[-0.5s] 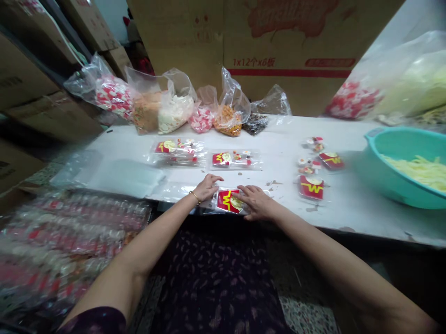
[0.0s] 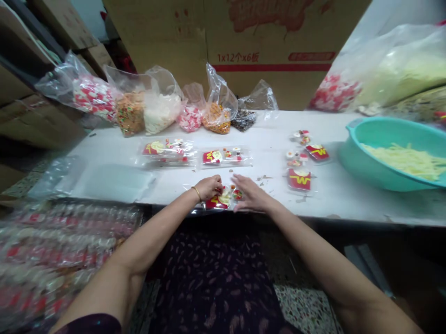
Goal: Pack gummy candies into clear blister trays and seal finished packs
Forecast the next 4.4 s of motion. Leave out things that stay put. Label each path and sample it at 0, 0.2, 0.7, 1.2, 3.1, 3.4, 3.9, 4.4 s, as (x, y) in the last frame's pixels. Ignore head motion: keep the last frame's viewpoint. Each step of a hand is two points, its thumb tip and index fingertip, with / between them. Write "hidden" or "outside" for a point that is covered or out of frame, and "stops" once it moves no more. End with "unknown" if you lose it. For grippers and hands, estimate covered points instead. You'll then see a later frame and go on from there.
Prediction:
blister tray of gummies with red fries label: (226, 198) (230, 197) (218, 194) (217, 163) (224, 150) stops
blister tray of gummies with red fries label: (298, 172) (298, 172) (298, 172) (298, 172) (275, 187) (275, 188) (259, 185) (249, 190)
clear plastic sleeve: (213, 199) (221, 198) (218, 194) (217, 164) (225, 151) stops
clear plastic sleeve: hidden hidden hidden hidden (155, 184) (201, 187) (202, 192) (205, 192)
left hand: (219, 194)/(221, 195) (223, 193)/(224, 195) (234, 175)/(237, 167) (138, 186)/(131, 178) (172, 186)/(173, 186) (225, 191)/(224, 188) (221, 184)/(222, 186) (218, 182)/(218, 178)
right hand: (236, 202)/(233, 181) (251, 190)/(253, 195) (254, 185)/(251, 184) (232, 177)/(225, 153) (274, 197)/(276, 176) (275, 201)/(277, 177) (260, 199)/(261, 174) (252, 205)/(250, 179)

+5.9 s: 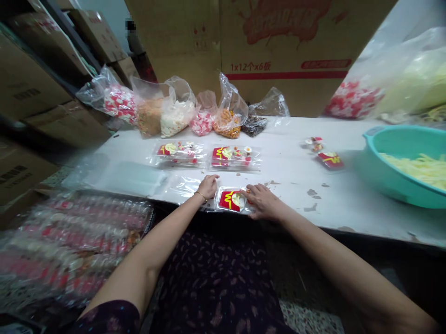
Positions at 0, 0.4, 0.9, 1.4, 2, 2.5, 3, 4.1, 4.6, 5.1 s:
blister tray of gummies with red fries label: (240, 201) (237, 199) (239, 197) (230, 192) (229, 147) (233, 148) stops
blister tray of gummies with red fries label: (323, 154) (323, 154) (323, 154) (323, 154) (323, 154) (325, 152) (296, 182) (268, 190) (255, 197) (247, 201)
clear plastic sleeve: (203, 193) (208, 196) (227, 196) (228, 192) (229, 148) (235, 149) stops
clear plastic sleeve: hidden hidden hidden hidden hidden (137, 177) (200, 186) (209, 188) (207, 196) (202, 194)
left hand: (215, 185)/(220, 180) (222, 196)/(224, 197) (235, 194)/(237, 197) (222, 172)/(226, 165) (150, 182)/(144, 175) (151, 184)/(149, 187) (225, 186)/(223, 189) (229, 186)/(229, 189) (225, 186)/(225, 182) (224, 182)/(225, 184)
right hand: (250, 215)/(240, 190) (248, 214)/(236, 189) (259, 192)/(261, 200) (249, 196)/(251, 181) (240, 160)/(238, 141) (316, 169)/(320, 162) (267, 195)/(264, 182) (266, 201)/(269, 176) (255, 210)/(253, 187) (252, 215)/(245, 192)

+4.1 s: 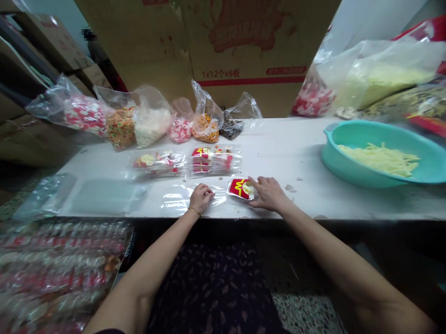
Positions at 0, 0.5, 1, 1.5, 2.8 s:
blister tray of gummies with red fries label: (249, 191) (238, 200) (231, 204) (229, 204) (222, 203)
clear plastic sleeve: (193, 197) (192, 205) (186, 204) (184, 203) (207, 204)
left hand: (213, 192)/(213, 194) (209, 192)/(209, 188) (207, 188)/(209, 190) (208, 194)/(214, 186) (217, 202)/(218, 202)
right hand: (249, 202)/(249, 177) (240, 213)/(236, 190) (238, 217)/(228, 195) (238, 216)/(225, 195) (231, 195)/(231, 186)

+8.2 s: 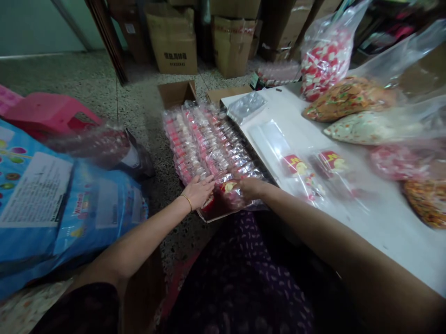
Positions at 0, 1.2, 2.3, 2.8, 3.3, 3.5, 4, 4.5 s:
stack of wrapped gummy packs: (304, 179) (304, 179) (304, 179) (304, 179) (304, 179) (303, 177) (288, 187) (228, 207)
left hand: (210, 194)/(216, 191) (225, 172)/(225, 171) (224, 175)/(224, 175) (226, 175)/(228, 175) (235, 198)/(233, 176) (229, 200)/(228, 171) (203, 195)/(206, 193) (202, 199)/(201, 198)

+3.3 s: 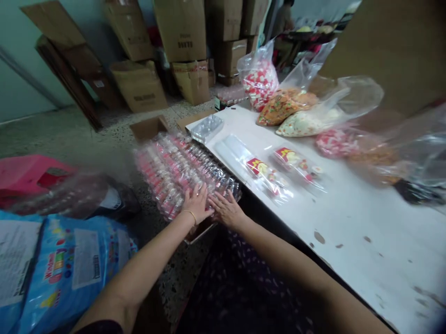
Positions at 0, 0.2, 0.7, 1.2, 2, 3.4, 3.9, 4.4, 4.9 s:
stack of wrapped gummy packs: (267, 178) (267, 176) (252, 191) (205, 225) (191, 218) hidden hidden hidden hidden
stack of wrapped gummy packs: (298, 164) (298, 164) (298, 164) (298, 164) (298, 164) (311, 188) (271, 228) (202, 223) (196, 227)
left hand: (214, 212)/(209, 192) (206, 216)/(200, 189) (183, 218)/(186, 215) (182, 222)/(182, 222) (187, 218)/(186, 219) (276, 225)/(273, 211) (210, 231)/(198, 214) (182, 221)/(183, 225) (181, 221)/(182, 225)
right hand: (215, 221)/(209, 203) (254, 187)/(262, 167) (266, 212)/(257, 192) (209, 231)/(210, 227) (182, 234)/(183, 234) (317, 205)/(327, 183) (299, 253)/(281, 225) (193, 235)/(204, 221) (196, 233)/(187, 224)

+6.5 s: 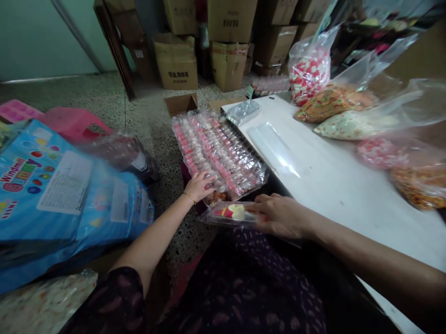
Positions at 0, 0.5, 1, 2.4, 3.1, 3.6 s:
left hand: (214, 189)/(214, 177) (215, 189)/(215, 178) (214, 188)/(215, 177) (213, 198)/(217, 190) (204, 181)/(197, 164) (198, 154)/(194, 145)

